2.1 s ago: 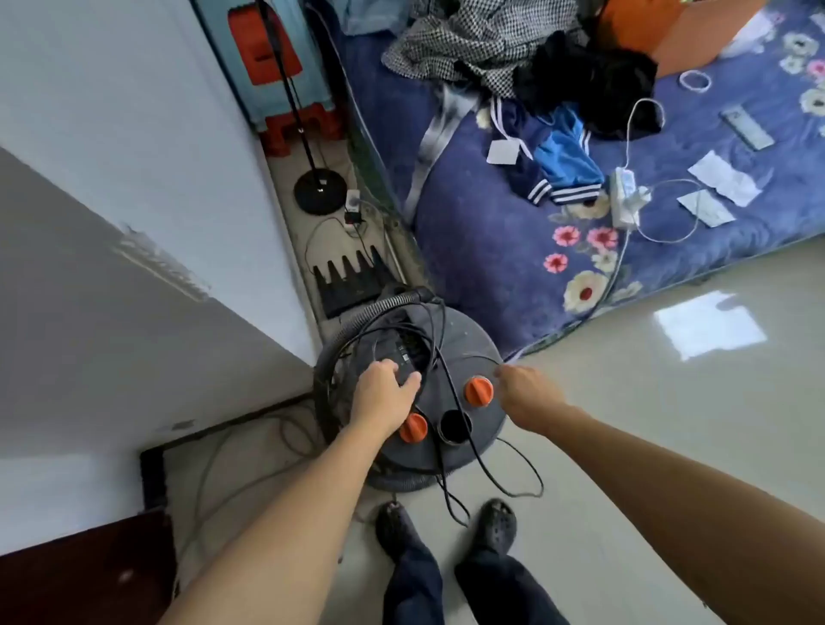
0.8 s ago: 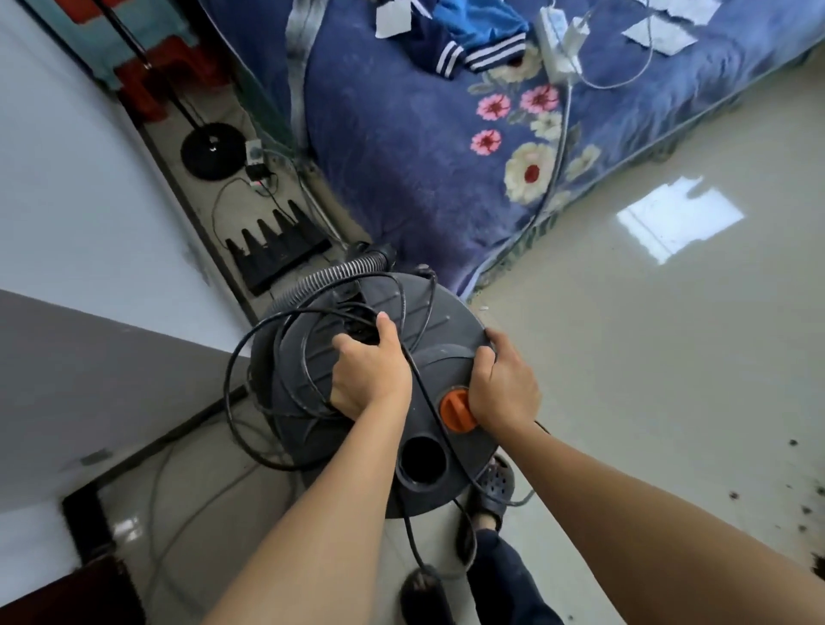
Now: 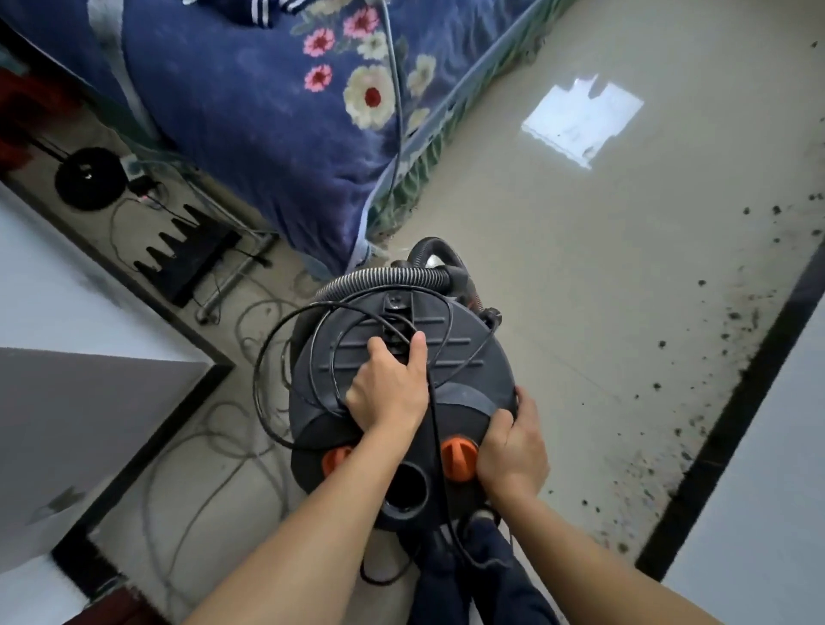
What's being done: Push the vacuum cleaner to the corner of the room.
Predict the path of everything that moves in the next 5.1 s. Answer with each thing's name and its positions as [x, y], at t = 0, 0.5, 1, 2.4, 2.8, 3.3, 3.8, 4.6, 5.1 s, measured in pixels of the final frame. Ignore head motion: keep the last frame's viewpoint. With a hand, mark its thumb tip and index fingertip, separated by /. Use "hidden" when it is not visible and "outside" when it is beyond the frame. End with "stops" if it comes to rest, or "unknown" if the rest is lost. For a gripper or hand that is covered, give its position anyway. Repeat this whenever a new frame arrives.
grey canister vacuum cleaner: [402, 393] [439, 285] [507, 188] [583, 94] [596, 77] [602, 65] stops
black power cord with plug: [355, 332] [440, 167] [557, 34] outside outside outside outside hidden outside
ribbed vacuum hose with brush nozzle: [380, 277] [487, 123] outside outside outside [619, 138] stops
left hand: [417, 331]/[386, 355] [502, 172]/[465, 193] [622, 40]/[575, 63] outside outside outside outside unknown
right hand: [504, 408]/[516, 380] [561, 266]/[569, 259] [653, 137]/[659, 149] outside outside outside outside unknown

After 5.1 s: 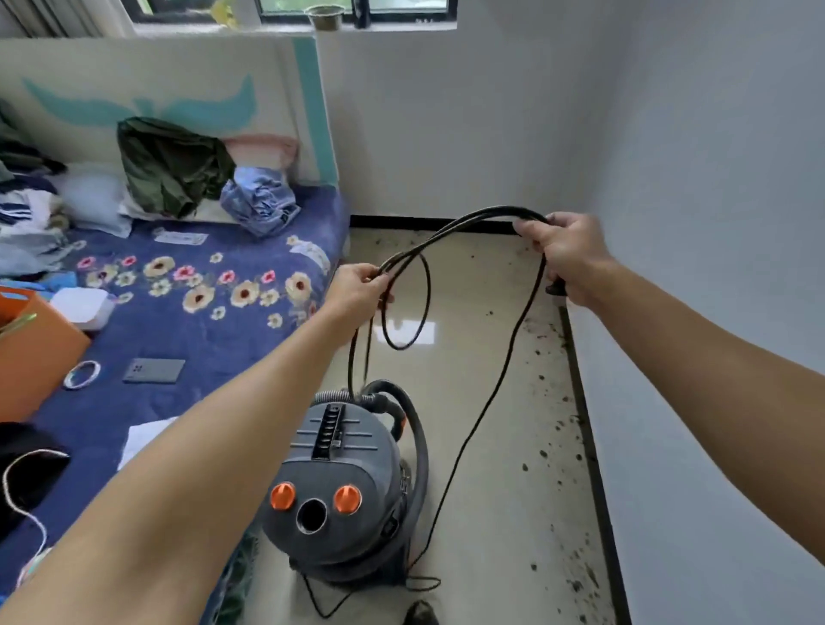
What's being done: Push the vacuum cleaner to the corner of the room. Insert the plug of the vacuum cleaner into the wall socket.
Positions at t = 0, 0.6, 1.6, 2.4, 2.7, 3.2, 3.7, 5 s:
black power cord with plug: [432, 245] [440, 268] [450, 236] [481, 291] [486, 326] [504, 324] [506, 323] [500, 328]
left hand: [385, 278]/[391, 282] [408, 173]/[411, 179] [444, 138]/[437, 135] [490, 181]/[492, 185] [492, 219]/[492, 223] [501, 229]/[502, 231] [506, 228]/[507, 232] [494, 228]/[496, 230]
right hand: [515, 219]/[533, 236] [546, 173]/[546, 175] [560, 170]/[551, 165] [554, 209]/[552, 209] [558, 238]/[556, 242] [569, 246]/[566, 250] [568, 244]/[564, 243] [578, 247]/[574, 247]

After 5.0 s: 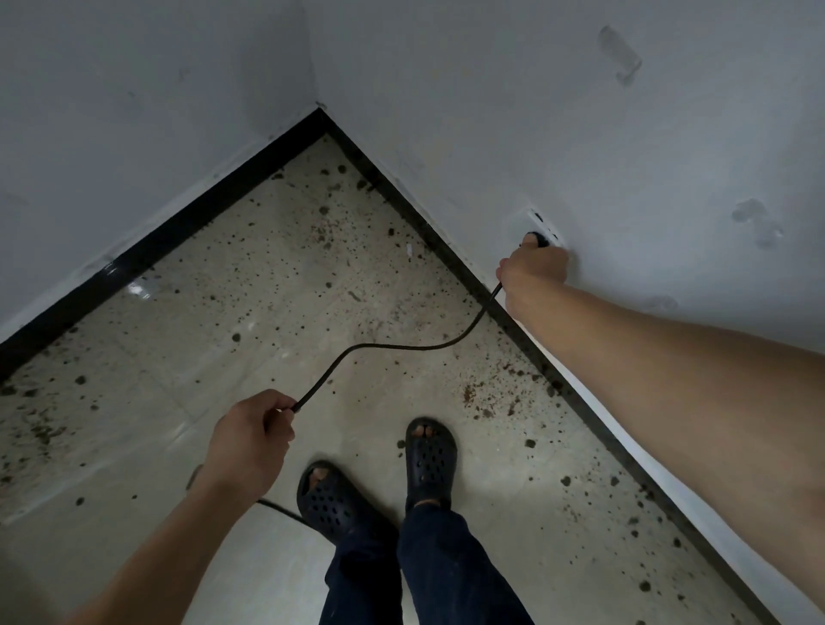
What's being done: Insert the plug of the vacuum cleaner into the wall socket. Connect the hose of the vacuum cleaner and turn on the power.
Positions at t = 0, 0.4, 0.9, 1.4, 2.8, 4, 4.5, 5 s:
black power cord with plug: [380, 345] [367, 351] [251, 372] outside stops
left hand: [283, 409]/[297, 412] [233, 467]/[242, 454] outside unknown
right hand: [530, 240]/[522, 249] [523, 251]/[522, 276] [392, 537]/[413, 564] outside outside unknown

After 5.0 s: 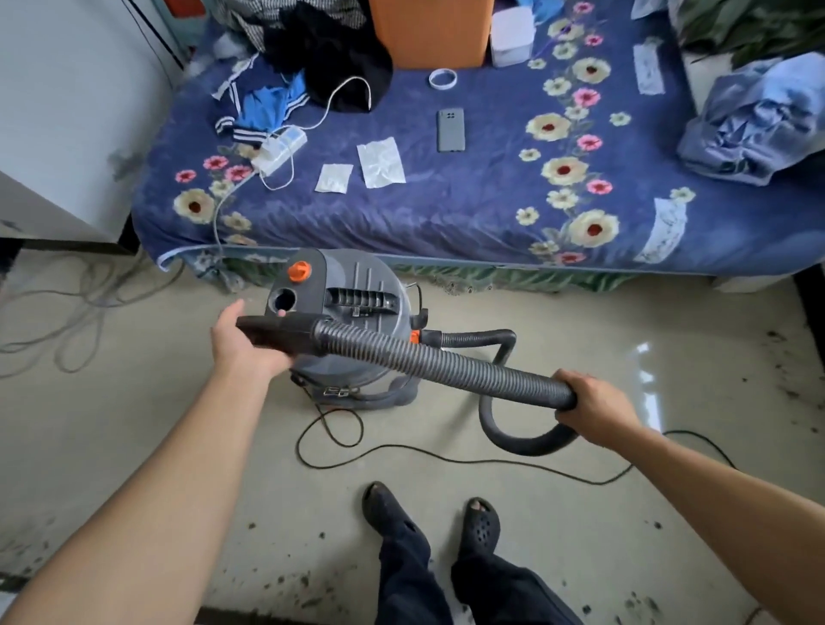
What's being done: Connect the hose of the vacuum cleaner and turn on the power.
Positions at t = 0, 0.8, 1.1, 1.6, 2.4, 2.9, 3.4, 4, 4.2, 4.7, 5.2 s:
ribbed vacuum hose with brush nozzle: [451, 370] [328, 389] [282, 408] [299, 416] [284, 436] [285, 440] stops
left hand: [250, 295]/[272, 304] [232, 294]/[229, 306] [247, 309]/[245, 313] [263, 322]/[262, 323] [286, 329]/[283, 330] [291, 345]/[287, 353] stops
right hand: [566, 417]/[553, 397] [404, 363]/[413, 353] [313, 283]/[320, 275] [290, 275]/[305, 267] [305, 278]/[316, 269] [322, 327]/[314, 324] [312, 329]/[304, 325] [311, 330]/[312, 326] [303, 327]/[316, 320] [304, 325]/[319, 329] [304, 324]/[315, 333]

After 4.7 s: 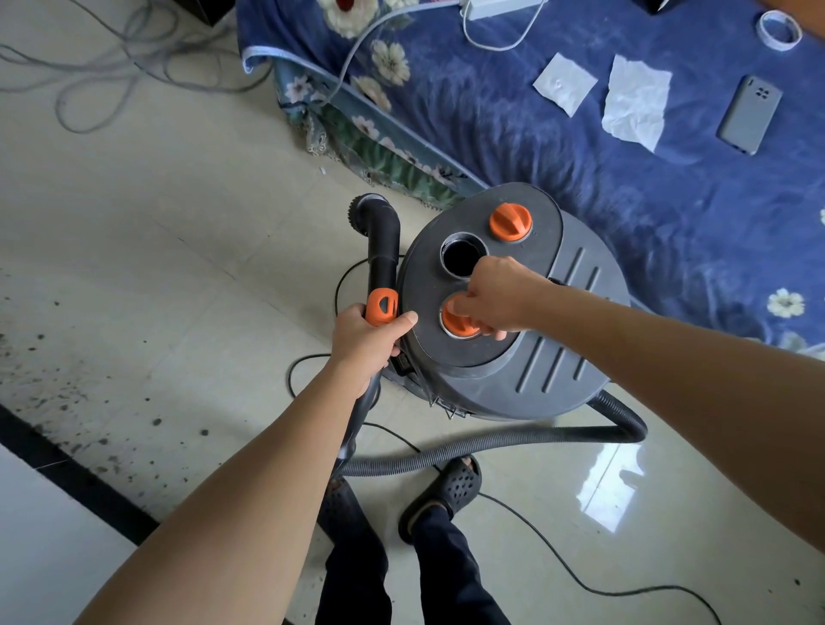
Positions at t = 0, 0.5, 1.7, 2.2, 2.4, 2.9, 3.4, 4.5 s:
ribbed vacuum hose with brush nozzle: [346, 461] [342, 464] outside hidden hidden hidden outside outside
left hand: [414, 314]/[393, 321] [413, 313]/[392, 321] [551, 319]/[533, 316] unknown
right hand: [459, 301]/[484, 324] [459, 299]/[473, 325] [563, 508]/[544, 495] outside outside unknown

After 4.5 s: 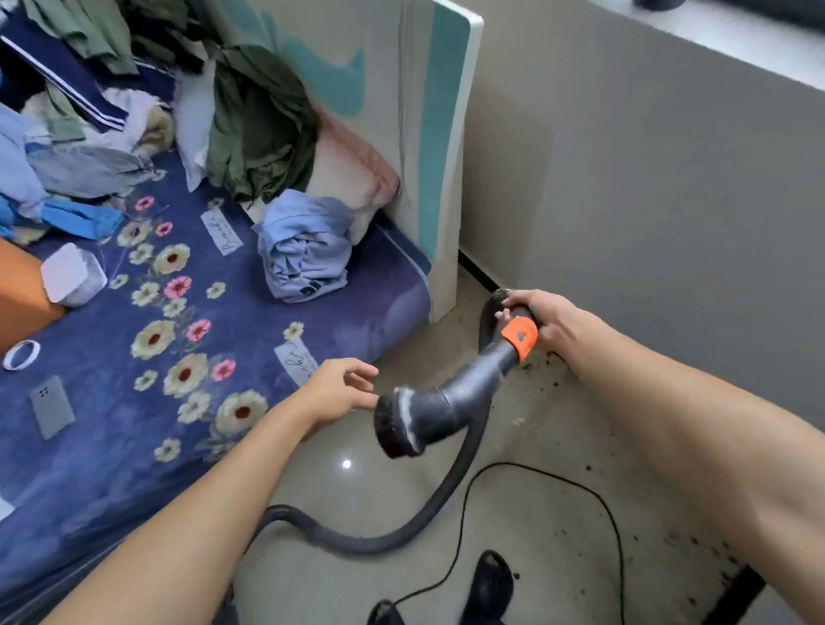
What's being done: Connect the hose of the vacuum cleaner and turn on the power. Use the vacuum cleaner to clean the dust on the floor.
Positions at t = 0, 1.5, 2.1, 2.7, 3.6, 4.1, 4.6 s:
ribbed vacuum hose with brush nozzle: [490, 354] [437, 382] [441, 374] [450, 343] [449, 373] [456, 388] [428, 348]
left hand: [386, 410]/[379, 384] [411, 386]/[410, 378] [424, 383]/[421, 378] [442, 353]/[438, 346] [435, 379]/[435, 372] [439, 390]/[441, 382] [418, 359]/[419, 355]
right hand: [502, 311]/[504, 305] [510, 351]/[515, 354] [474, 331]/[477, 333] [458, 300]/[460, 300] [469, 326]/[474, 327] [486, 347]/[492, 350] [456, 315]/[458, 316]

